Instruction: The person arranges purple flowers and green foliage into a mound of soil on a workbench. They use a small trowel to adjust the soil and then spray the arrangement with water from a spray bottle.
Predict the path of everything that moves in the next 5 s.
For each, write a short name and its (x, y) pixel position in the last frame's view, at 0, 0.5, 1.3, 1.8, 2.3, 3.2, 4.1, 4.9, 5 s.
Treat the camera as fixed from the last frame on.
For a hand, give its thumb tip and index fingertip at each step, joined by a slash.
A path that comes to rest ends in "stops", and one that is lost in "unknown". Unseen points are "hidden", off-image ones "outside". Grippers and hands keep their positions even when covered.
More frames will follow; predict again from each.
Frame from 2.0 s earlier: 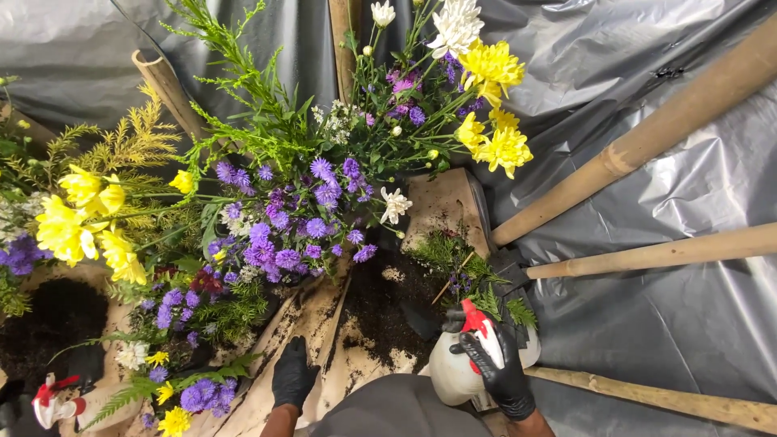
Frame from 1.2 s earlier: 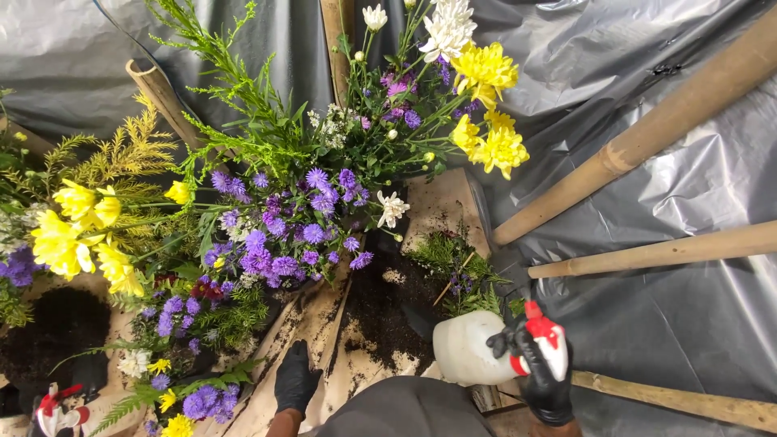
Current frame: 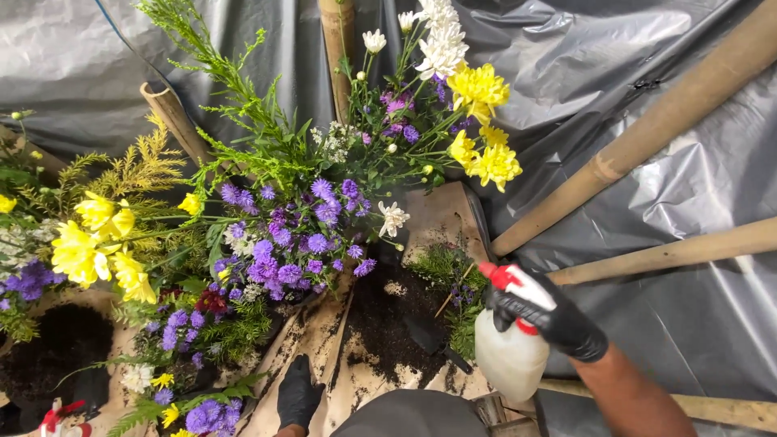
white spray bottle with red nozzle: (512, 336) (466, 355) (455, 364) (500, 327) (455, 322) (472, 306) (413, 376) (398, 383) (393, 383)
left hand: (326, 409)/(307, 378) (322, 385)/(302, 353) stops
right hand: (487, 296)/(491, 308) (449, 338)/(431, 305) (447, 341)/(434, 315) (480, 287)/(460, 253) (462, 283)/(469, 307) (470, 269)/(469, 238) (385, 357)/(382, 342) (373, 372)/(373, 365) (369, 376)/(365, 347)

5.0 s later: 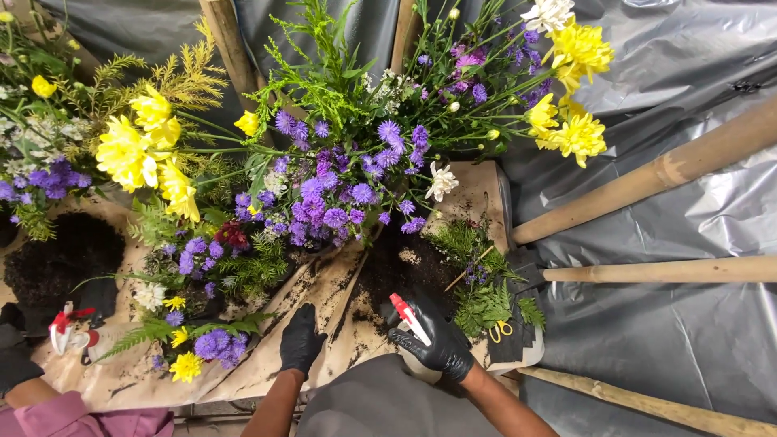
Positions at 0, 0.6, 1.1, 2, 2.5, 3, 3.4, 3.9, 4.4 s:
white spray bottle with red nozzle: (415, 344) (416, 341) (421, 337) (406, 356) (404, 349) (402, 348) (402, 349) (401, 358) (402, 366)
right hand: (392, 332)/(391, 304) (393, 322)/(391, 291) (404, 306)/(404, 313) (382, 357)/(402, 291) (405, 366)/(411, 295) (370, 342)/(362, 327) (379, 339)/(362, 312) (365, 362)/(372, 357) (368, 378)/(371, 366)

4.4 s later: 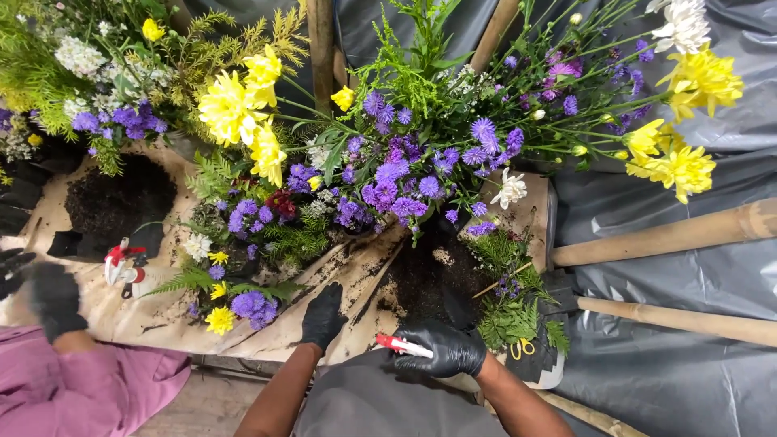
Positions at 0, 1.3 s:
white spray bottle with red nozzle: (430, 362) (395, 338)
right hand: (395, 366)/(398, 355) (371, 330)/(364, 330)

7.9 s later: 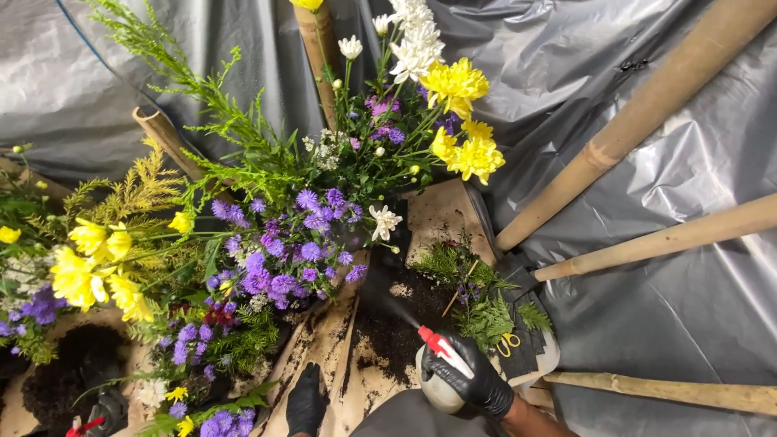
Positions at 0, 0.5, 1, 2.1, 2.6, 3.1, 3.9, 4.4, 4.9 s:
white spray bottle with red nozzle: (444, 370) (442, 371) (484, 357) (427, 385) (431, 373) (422, 388) (430, 372) (425, 373) (405, 376)
right hand: (423, 359)/(422, 366) (441, 349)/(428, 350) (472, 331)/(472, 343) (397, 382)/(397, 387) (402, 358)/(398, 360) (391, 393)/(378, 374) (403, 367)/(394, 358) (394, 364)/(383, 346) (380, 372)/(374, 369)

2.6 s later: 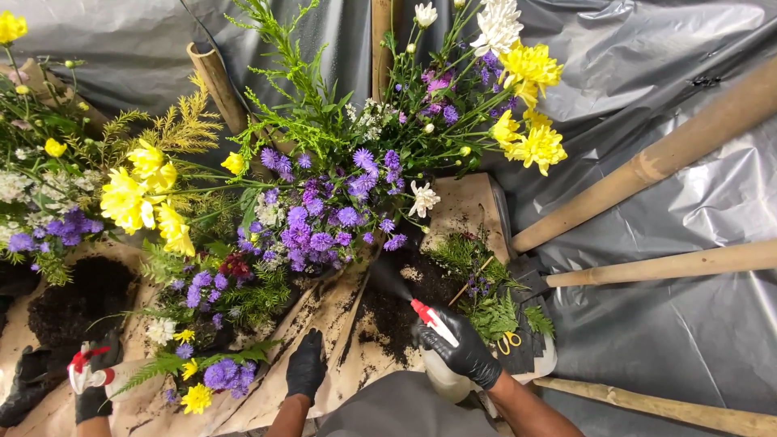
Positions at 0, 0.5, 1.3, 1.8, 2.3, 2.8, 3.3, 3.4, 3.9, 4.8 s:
white spray bottle with red nozzle: (443, 352) (432, 365) (440, 352) (435, 352) (420, 350) (447, 350) (436, 356) (436, 353) (429, 356) (455, 337)
right hand: (417, 333)/(412, 335) (401, 365)/(389, 345) (414, 343)/(406, 333) (406, 338)/(396, 320) (396, 342)/(390, 339) (421, 328)/(417, 310) (406, 345)/(397, 334) (409, 343)/(400, 334) (405, 354)/(395, 339) (447, 330)/(439, 309)

